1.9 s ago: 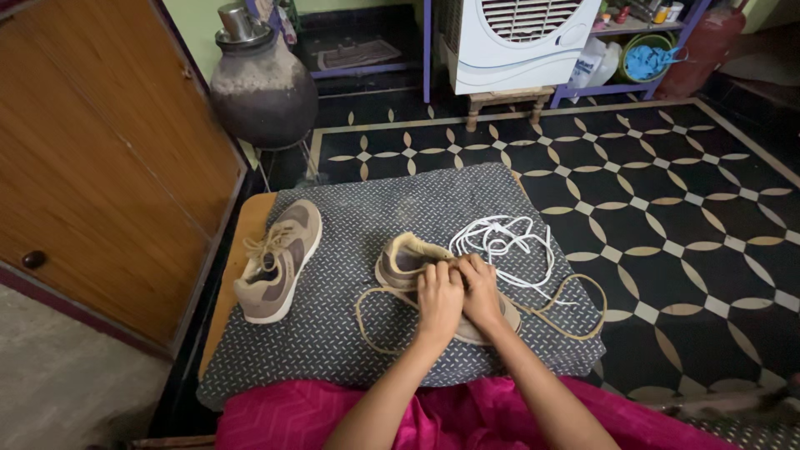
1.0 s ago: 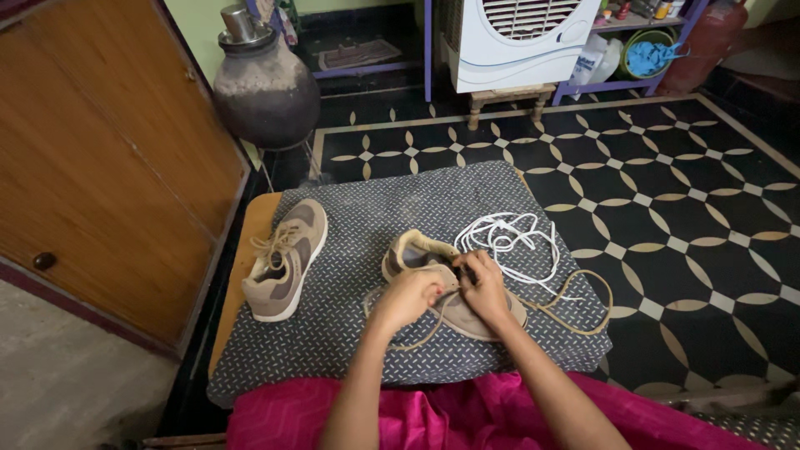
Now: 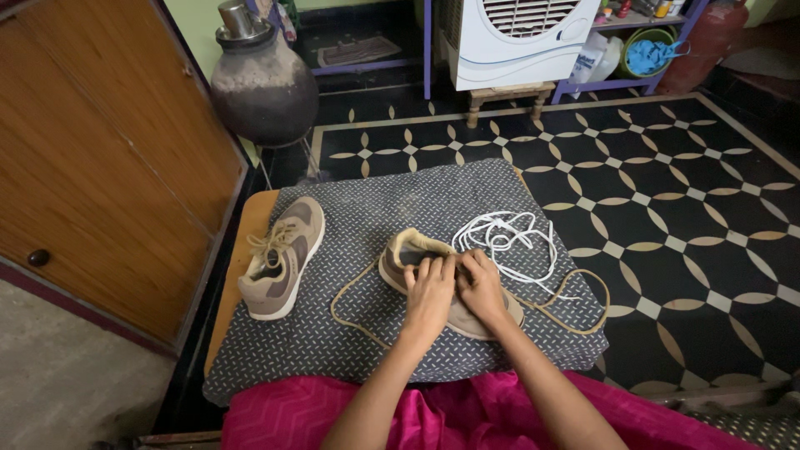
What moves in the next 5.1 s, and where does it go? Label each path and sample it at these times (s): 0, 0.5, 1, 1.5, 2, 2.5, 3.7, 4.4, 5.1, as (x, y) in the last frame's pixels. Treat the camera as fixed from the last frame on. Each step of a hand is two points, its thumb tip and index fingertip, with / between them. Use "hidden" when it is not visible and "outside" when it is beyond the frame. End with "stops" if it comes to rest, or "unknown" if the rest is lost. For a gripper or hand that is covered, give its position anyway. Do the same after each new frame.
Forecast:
beige and brown sneaker: (438, 274) (437, 273) (435, 276) (444, 284) stops
left hand: (448, 278)/(451, 255) (449, 286)/(447, 273) (450, 286)/(448, 274) (455, 287)/(449, 275) (454, 288)/(448, 274) (457, 286)/(449, 274) (450, 286)/(452, 275) (443, 285)/(448, 255) (446, 285)/(449, 255)
right hand: (461, 274)/(455, 259) (459, 274)/(453, 263) (457, 272)/(454, 261) (482, 272)/(477, 259) (472, 294)/(466, 284) (471, 293)/(464, 283) (473, 287)/(464, 283) (468, 301)/(462, 286) (468, 278)/(471, 276)

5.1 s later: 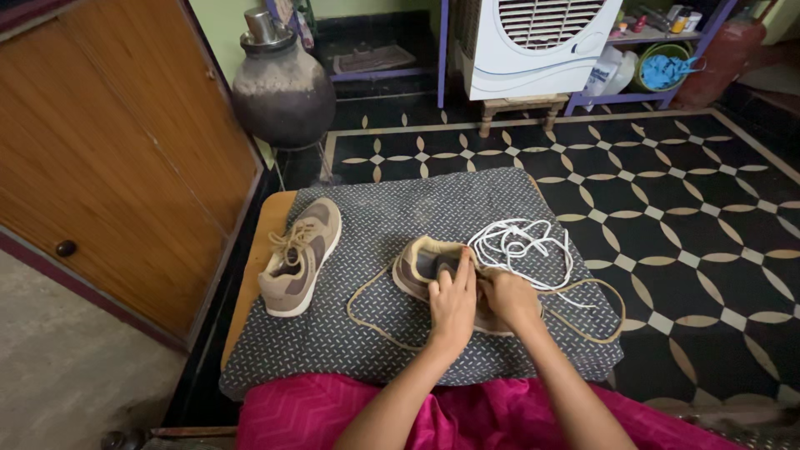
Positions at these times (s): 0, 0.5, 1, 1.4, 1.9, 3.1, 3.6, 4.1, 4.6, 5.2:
tan shoelace: (482, 284) (483, 284) (483, 287) (482, 299) (482, 287) (479, 289) (487, 311) (484, 294) stops
left hand: (461, 287)/(465, 258) (464, 291)/(479, 266) (468, 290)/(479, 271) (470, 287)/(483, 266) (467, 286)/(480, 262) stops
right hand: (482, 281)/(485, 280) (485, 283)/(491, 281) (484, 287)/(482, 277) (494, 321)/(494, 317) (480, 288)/(489, 287) (478, 289)/(481, 283) (494, 337)/(492, 336) (479, 288)/(487, 285) (485, 304)/(490, 309) (490, 287)/(488, 275)

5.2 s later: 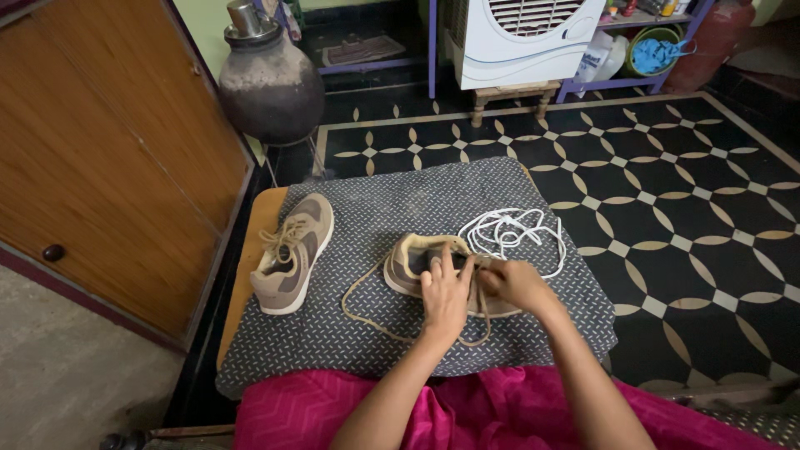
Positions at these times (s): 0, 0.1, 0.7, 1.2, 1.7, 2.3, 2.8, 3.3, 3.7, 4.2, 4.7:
tan shoelace: (481, 289) (479, 285) (474, 285) (477, 309) (480, 292) (475, 283) (474, 287) (472, 304) (478, 287) (473, 279) (476, 285)
right hand: (483, 277)/(480, 266) (473, 280)/(483, 278) (474, 277)/(474, 273) (489, 338)/(496, 339) (519, 269)/(522, 272) (472, 269)/(477, 274) (468, 279)/(473, 279) (482, 322)/(482, 323) (486, 276)/(485, 267) (471, 268)/(477, 266) (469, 275)/(474, 268)

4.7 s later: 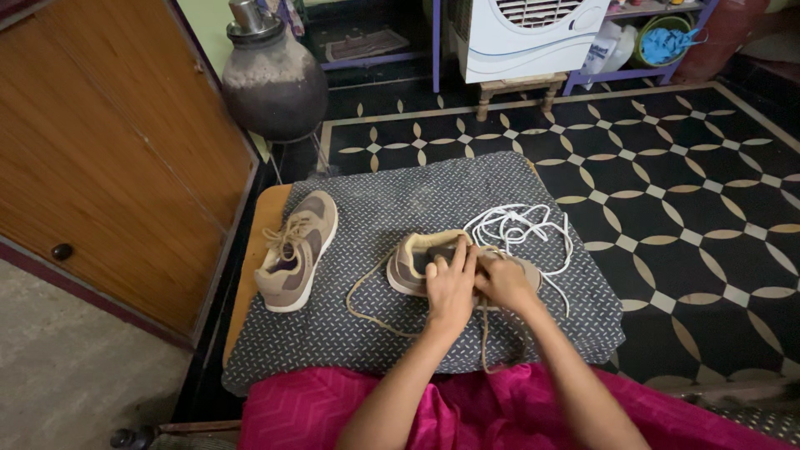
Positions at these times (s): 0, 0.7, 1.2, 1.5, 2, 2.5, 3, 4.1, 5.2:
left hand: (465, 278)/(470, 243) (472, 289)/(472, 243) (470, 288)/(473, 247) (468, 286)/(474, 249) (462, 281)/(475, 250) (469, 286)/(472, 247) (465, 284)/(473, 248) (459, 268)/(466, 249) (459, 274)/(472, 274)
right hand: (474, 273)/(479, 265) (502, 282)/(498, 280) (482, 266)/(482, 255) (478, 279)/(482, 271) (495, 313)/(497, 312) (480, 266)/(483, 261) (477, 268)/(486, 269) (523, 261)/(522, 256) (494, 273)/(494, 264)

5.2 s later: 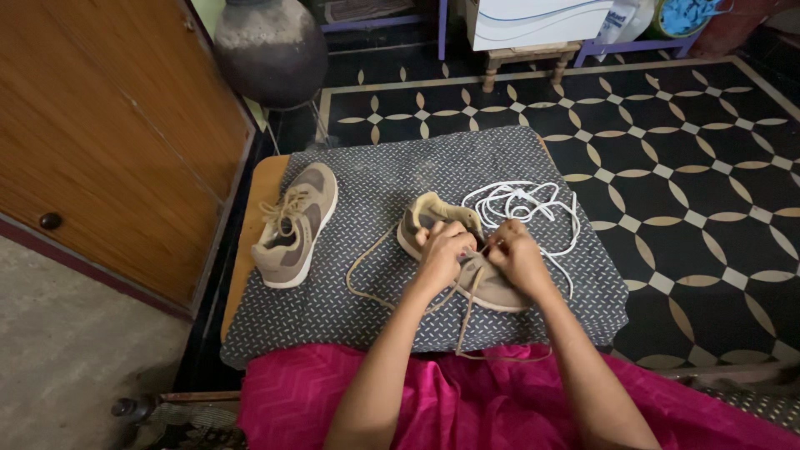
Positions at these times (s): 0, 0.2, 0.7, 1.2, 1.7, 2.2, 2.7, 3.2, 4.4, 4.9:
right hand: (495, 252)/(496, 243) (510, 233)/(507, 228) (479, 255)/(474, 250) (532, 228)/(527, 225) (487, 268)/(479, 259) (483, 268)/(476, 262) (476, 255)/(476, 253) (549, 230)/(543, 226) (501, 239)/(487, 236) (522, 230)/(515, 218)

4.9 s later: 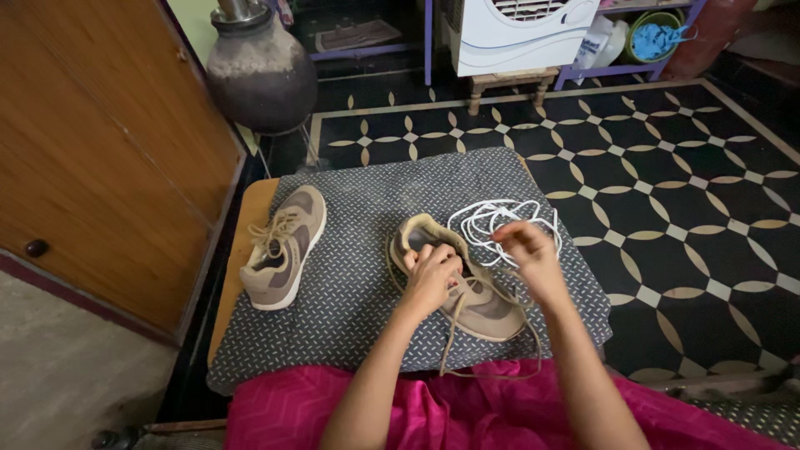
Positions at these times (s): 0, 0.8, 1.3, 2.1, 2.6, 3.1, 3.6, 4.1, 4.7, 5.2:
tan shoelace: (469, 283) (464, 285) (465, 279) (482, 274) (464, 283) (467, 279) (484, 266) (486, 265) (466, 281) (468, 280)
right hand: (508, 249)/(500, 238) (476, 288)/(470, 284) (471, 273)/(465, 271) (528, 249)/(521, 237) (470, 283)/(463, 278) (471, 273)/(463, 267) (539, 243)/(534, 236) (531, 253)/(523, 239) (469, 281)/(464, 276) (467, 275)/(463, 267)

